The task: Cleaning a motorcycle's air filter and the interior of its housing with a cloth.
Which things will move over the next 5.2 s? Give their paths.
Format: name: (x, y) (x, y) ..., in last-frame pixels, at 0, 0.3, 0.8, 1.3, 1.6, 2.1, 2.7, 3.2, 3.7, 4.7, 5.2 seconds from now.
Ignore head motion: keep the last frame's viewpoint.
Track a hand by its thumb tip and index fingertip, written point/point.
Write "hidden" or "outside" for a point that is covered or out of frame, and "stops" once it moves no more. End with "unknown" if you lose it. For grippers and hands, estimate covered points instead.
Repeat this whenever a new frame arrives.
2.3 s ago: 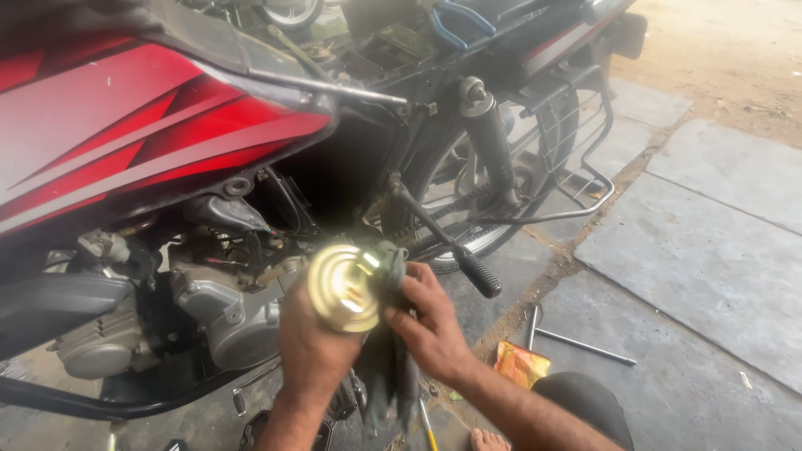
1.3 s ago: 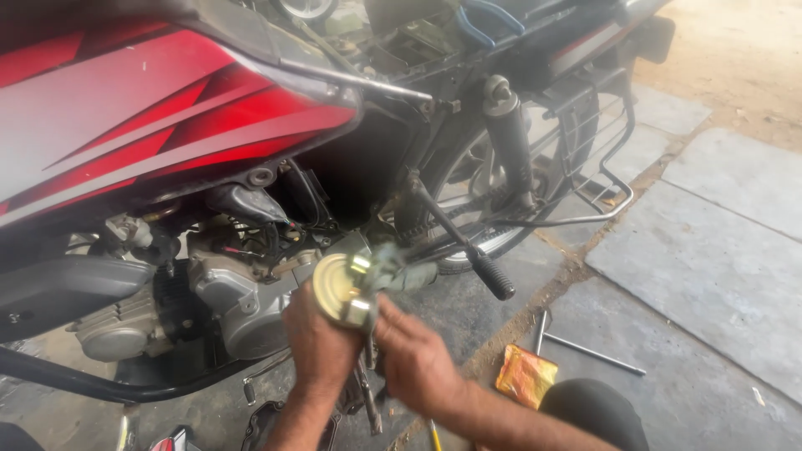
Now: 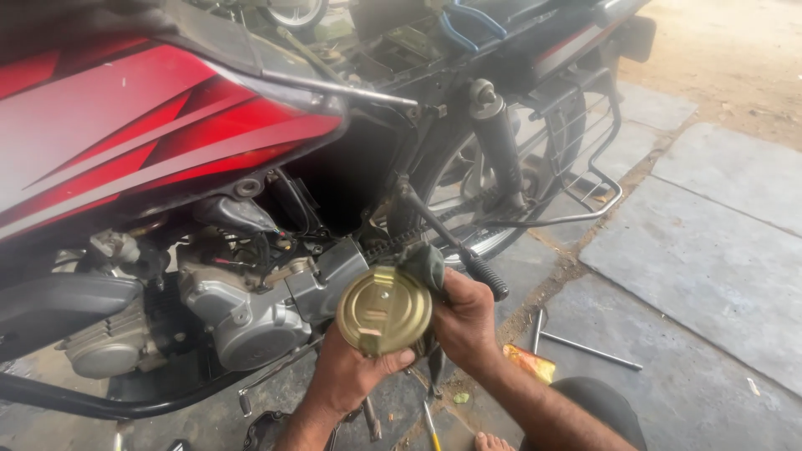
gold perforated metal air filter: (382, 313) (355, 302) (352, 316) (346, 299) (331, 291) (347, 290) (344, 291) (346, 334) (367, 328) (382, 330) (394, 319)
dark grey-green cloth: (424, 278) (427, 288) (392, 336) (403, 332) (394, 346) (382, 342) (380, 336) (424, 339) (404, 372) (425, 318) (445, 323)
left hand: (411, 351)/(401, 307) (380, 341)/(374, 289) (387, 334)/(372, 298) (372, 315)/(337, 272) (363, 316)/(349, 272) (347, 302)/(338, 270) (354, 302)/(325, 261) (329, 357)/(351, 292) (365, 371)/(379, 307) (392, 309)/(384, 304) (401, 323)/(380, 289)
right hand: (409, 292)/(404, 274) (443, 285)/(431, 270) (389, 371)/(366, 323) (406, 334)/(395, 320) (399, 359)/(388, 334) (388, 358)/(391, 322) (388, 368)/(385, 331) (431, 332)/(408, 305) (416, 352)/(406, 326) (442, 302)/(428, 289) (452, 280)/(453, 280)

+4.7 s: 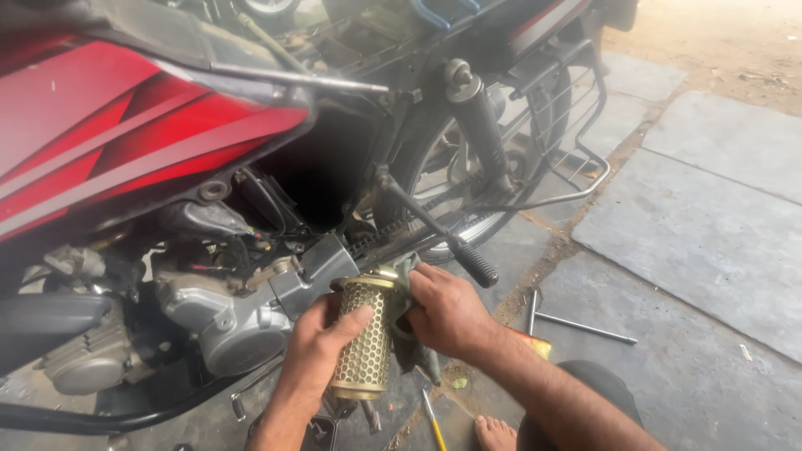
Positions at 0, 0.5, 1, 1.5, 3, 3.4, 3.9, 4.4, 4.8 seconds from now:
gold perforated metal air filter: (363, 336) (373, 325) (376, 323) (375, 344) (405, 322) (386, 302) (357, 292) (388, 292) (338, 313)
dark grey-green cloth: (406, 319) (427, 323) (425, 275) (413, 286) (434, 314) (482, 248) (412, 306) (404, 282) (354, 310)
left hand: (370, 314)/(365, 307) (376, 331)/(358, 293) (379, 336)/(325, 287) (400, 334)/(345, 301) (401, 373)/(418, 323) (365, 350)/(382, 301) (368, 339)/(341, 284) (402, 349)/(355, 285) (381, 324)/(323, 266)
right hand: (422, 301)/(407, 289) (431, 277)/(431, 278) (431, 272)/(416, 274) (416, 297)/(413, 290) (416, 270)/(416, 246) (552, 189)/(520, 187) (448, 262)/(394, 275) (391, 271)/(380, 264) (355, 361)/(345, 308)

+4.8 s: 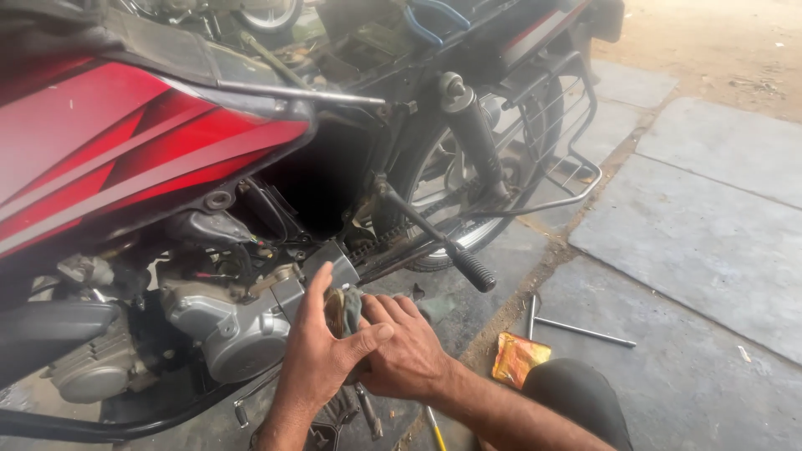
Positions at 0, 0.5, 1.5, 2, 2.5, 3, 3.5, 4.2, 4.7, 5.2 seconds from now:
gold perforated metal air filter: (341, 316) (369, 330) (402, 368) (384, 349) (335, 318) (361, 336) (323, 334) (335, 321) (349, 325) (352, 330)
dark grey-green cloth: (357, 313) (383, 333) (425, 326) (413, 304) (407, 319) (433, 311) (440, 297) (413, 325) (427, 319) (434, 327)
left hand: (384, 327)/(326, 270) (410, 361)/(348, 276) (394, 427)/(341, 274) (349, 339)/(349, 282) (302, 308)/(325, 292) (349, 365)/(296, 291) (302, 361)/(273, 290) (305, 334)/(297, 283) (323, 329)/(307, 288) (320, 326)/(316, 293)
right hand: (358, 363)/(348, 311) (377, 365)/(362, 331) (437, 350)/(403, 333) (412, 313)/(379, 306) (398, 368)/(389, 297) (433, 302)/(424, 290) (470, 278)/(438, 275) (406, 344)/(399, 305) (408, 348)/(408, 286) (416, 352)/(410, 283)

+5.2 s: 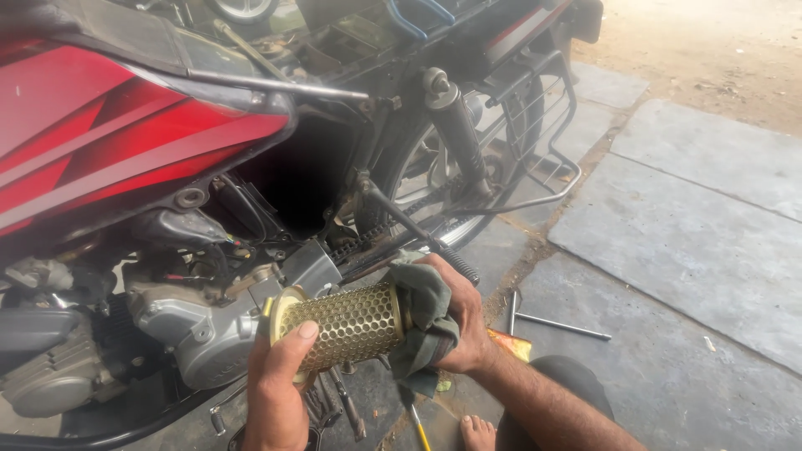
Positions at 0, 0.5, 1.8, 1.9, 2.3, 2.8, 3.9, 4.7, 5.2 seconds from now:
gold perforated metal air filter: (338, 328) (347, 329) (296, 311) (297, 311) (305, 312) (329, 339) (364, 333) (359, 353) (291, 336)
dark grey-green cloth: (422, 324) (427, 316) (407, 330) (414, 298) (409, 301) (421, 336) (416, 333) (420, 344) (426, 298)
left hand: (305, 325)/(300, 290) (330, 347)/(287, 290) (253, 311)/(288, 301) (252, 311)/(287, 300) (281, 332)/(263, 284) (318, 359)/(272, 297) (374, 404)/(278, 298) (356, 390)/(296, 309) (270, 363)/(201, 270)
right hand: (405, 350)/(398, 280) (423, 304)/(415, 279) (428, 267)/(413, 282) (421, 269)/(404, 278) (402, 307)/(380, 277) (392, 353)/(395, 317) (430, 286)/(409, 284) (418, 291)/(400, 282) (432, 305)/(404, 291)

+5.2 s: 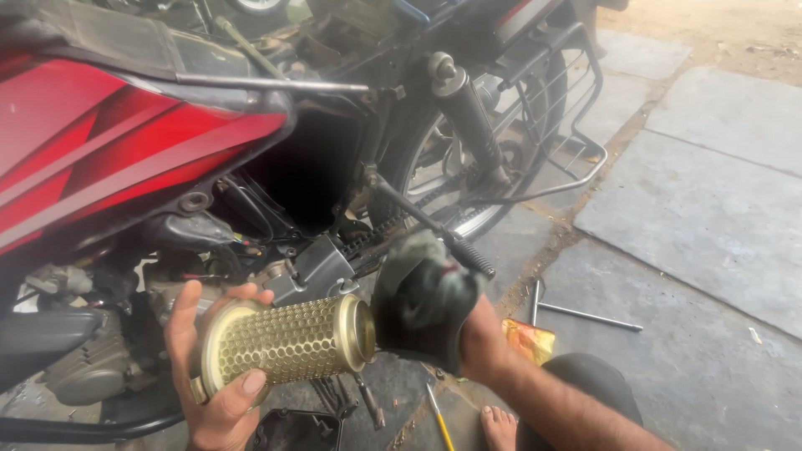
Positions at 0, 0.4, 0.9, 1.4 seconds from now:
gold perforated metal air filter: (286, 345) (309, 360) (357, 377) (349, 351)
dark grey-green cloth: (424, 301) (399, 356) (429, 388) (431, 326)
left hand: (262, 374)/(195, 282) (283, 374)/(248, 290) (385, 447)/(334, 363) (328, 355)/(307, 303)
right hand: (429, 309)/(402, 293) (392, 385)/(379, 346) (407, 311)/(388, 331) (425, 364)/(416, 322)

